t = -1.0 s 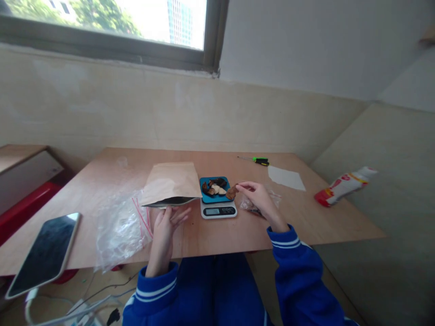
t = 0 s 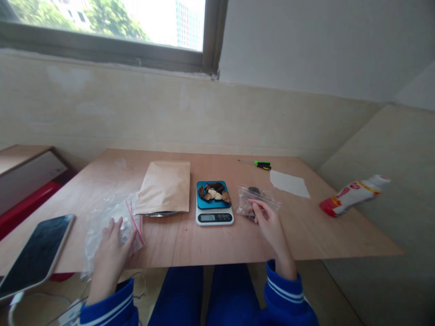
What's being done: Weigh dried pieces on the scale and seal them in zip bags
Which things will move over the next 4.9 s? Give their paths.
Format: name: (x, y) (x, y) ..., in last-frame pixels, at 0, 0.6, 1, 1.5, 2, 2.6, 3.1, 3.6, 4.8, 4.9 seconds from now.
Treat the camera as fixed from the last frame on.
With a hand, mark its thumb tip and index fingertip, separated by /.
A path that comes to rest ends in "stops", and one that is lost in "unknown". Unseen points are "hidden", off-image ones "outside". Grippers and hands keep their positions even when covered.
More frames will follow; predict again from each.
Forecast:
small clear zip bag: (122, 225) (117, 229) (152, 220) (150, 214) (142, 213) (137, 211) (139, 213) (130, 213) (121, 223) (121, 223)
pale cream dried slice: (215, 195) (215, 195) (215, 195) (215, 195) (215, 194) (214, 193) (215, 193) (214, 189) (242, 188) (242, 188)
left hand: (134, 228)/(124, 219) (119, 224)/(117, 219) (166, 219)/(165, 202) (164, 218)/(162, 203) (153, 219)/(151, 204) (147, 218)/(146, 205) (151, 217)/(149, 205) (142, 218)/(141, 206) (154, 218)/(155, 216) (157, 219)/(157, 217)
right hand: (253, 203)/(247, 201) (263, 222)/(255, 220) (236, 223)/(227, 221) (233, 222)/(226, 220) (207, 200)/(207, 193) (208, 205)/(208, 199) (218, 200)/(219, 193) (215, 195)/(219, 190) (241, 199)/(246, 193) (241, 199)/(246, 193)

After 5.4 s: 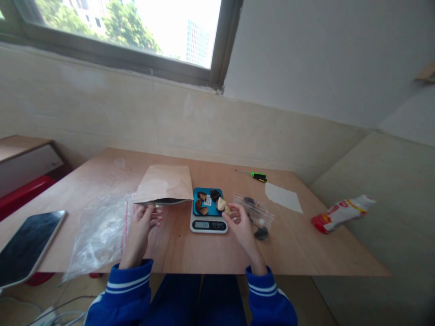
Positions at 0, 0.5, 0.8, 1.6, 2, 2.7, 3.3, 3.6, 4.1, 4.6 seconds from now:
kraft paper pouch: (165, 185) (159, 186) (156, 189) (153, 191) (152, 191) stops
pale cream dried slice: (222, 205) (211, 183) (215, 186) (208, 200) (204, 202) (204, 202) (204, 202) (204, 202) hidden hidden
long dark dried piece: hidden hidden hidden hidden (217, 194) (352, 221) (250, 198) (243, 198) (209, 198) (205, 200)
left hand: (158, 203)/(156, 207) (150, 198)/(154, 207) (149, 202)/(152, 210) (146, 204)/(149, 212) (144, 204)/(148, 213) (145, 210)/(148, 216) stops
right hand: (224, 213)/(228, 207) (217, 193)/(218, 187) (218, 191)/(217, 188) (204, 216)/(204, 208) (217, 199)/(220, 200) (363, 239)/(348, 214) (248, 206)/(252, 211) (241, 208)/(245, 211) (209, 206)/(206, 203) (204, 209)/(198, 209)

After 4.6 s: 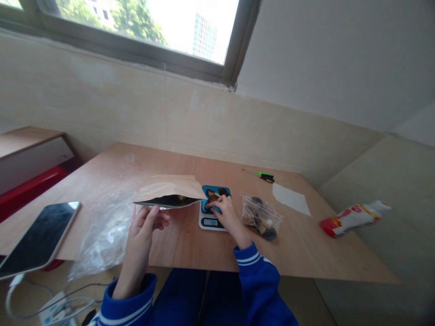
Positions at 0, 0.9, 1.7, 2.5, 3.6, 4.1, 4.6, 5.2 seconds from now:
pale cream dried slice: hidden (223, 200) (216, 184) (181, 180) hidden hidden hidden hidden
left hand: (160, 206)/(163, 213) (158, 207)/(162, 214) (161, 208)/(163, 214) (165, 206)/(169, 212) (161, 203)/(165, 206) (167, 206)/(171, 207) (171, 207)/(174, 210) (166, 197)/(171, 203)
right hand: (212, 207)/(207, 207) (224, 204)/(227, 202) (225, 197)/(223, 188) (188, 184)/(188, 180) unknown

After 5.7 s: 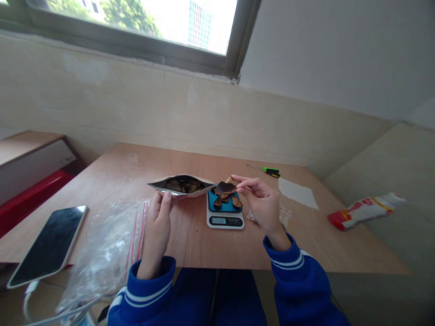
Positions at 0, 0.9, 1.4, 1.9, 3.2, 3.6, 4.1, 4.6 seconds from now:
kraft paper pouch: (181, 186) (167, 179) (168, 180) (170, 181) (174, 183) stops
tan dried slice: (230, 182) (226, 197) (228, 202) (223, 203) (223, 203) (223, 203) (223, 203) hidden
flat dark dried slice: (225, 187) hidden hidden hidden (247, 213) (243, 220) (244, 222) (216, 206)
left hand: (169, 192)/(175, 191) (158, 196)/(160, 194) unknown
right hand: (237, 187)/(238, 188) (231, 200)/(230, 203) (242, 201)/(241, 202) (244, 204)/(242, 204) (254, 221)/(253, 222) (249, 225)/(248, 227) (250, 231)/(248, 234) (217, 204)/(216, 207)

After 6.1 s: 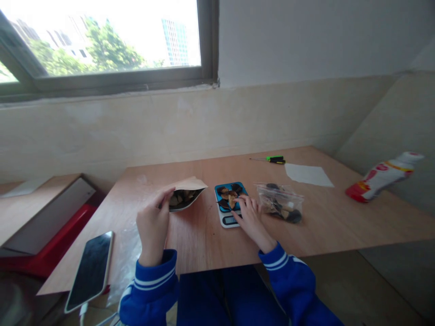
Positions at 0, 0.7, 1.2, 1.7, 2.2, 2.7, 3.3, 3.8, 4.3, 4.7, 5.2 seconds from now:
small clear zip bag: hidden hidden hidden hidden hidden hidden (150, 236) (155, 234) (227, 209) (231, 228) (211, 204)
tan dried slice: (233, 201) (267, 198) (273, 203) (267, 205) (238, 207) hidden hidden hidden hidden hidden hidden
left hand: (169, 195)/(172, 188) (171, 200)/(173, 193) (172, 202)/(174, 194) (175, 203)/(177, 195) (176, 203)/(179, 196) (175, 197)/(177, 191) (183, 215)/(184, 209) (158, 239)/(155, 236) (226, 231)/(226, 220) (224, 231)/(223, 220) (200, 198)/(195, 193)
right hand: (234, 209)/(234, 202) (272, 204)/(270, 202) (282, 209)/(278, 208) (275, 210)/(271, 209) (250, 214)/(242, 209) (236, 204)/(229, 196) (283, 212)/(275, 208) (282, 213)/(275, 211) (228, 226)/(224, 226) (239, 219)/(237, 227) (243, 200)/(242, 196)

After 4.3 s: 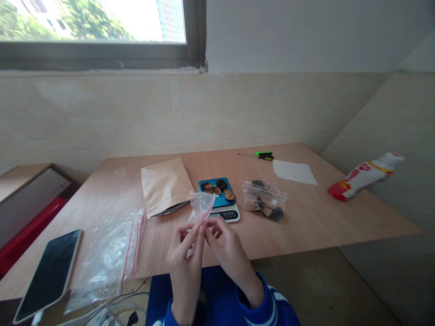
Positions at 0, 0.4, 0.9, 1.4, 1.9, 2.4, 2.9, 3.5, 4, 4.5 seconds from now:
small clear zip bag: (202, 210) (205, 230) (186, 203) (189, 211) (188, 213) (187, 216) (190, 216) (185, 217) stops
brown oval dried slice: (229, 195) (229, 195) (230, 195) (222, 187) hidden hidden hidden hidden hidden hidden
flat dark dried slice: (207, 201) (207, 201) (207, 201) (207, 201) (207, 201) (209, 199) (196, 207) hidden hidden hidden
brown dried pieces: (213, 189) (213, 189) (213, 189) (213, 189) (210, 191) (209, 190) (193, 208) hidden hidden hidden
small dark dried piece: (206, 186) (206, 186) (206, 186) (206, 186) (206, 186) (206, 186) (206, 186) (204, 191) (185, 201) hidden
left hand: (202, 233)/(203, 220) (199, 232)/(201, 220) (175, 197)/(172, 190) (180, 199)/(182, 203) (175, 204)/(179, 209) (175, 205)/(177, 213) (177, 205)/(179, 212) (168, 207)/(173, 214) (164, 208)/(170, 214) (165, 208)/(169, 216)
right hand: (204, 228)/(201, 226) (217, 219)/(215, 228) (227, 197)/(226, 193) (218, 190)/(216, 185) (205, 200)/(206, 185) (213, 198)/(207, 196) (198, 206)/(186, 202) (206, 194)/(201, 186) (197, 194)/(190, 183) (223, 188)/(219, 187)

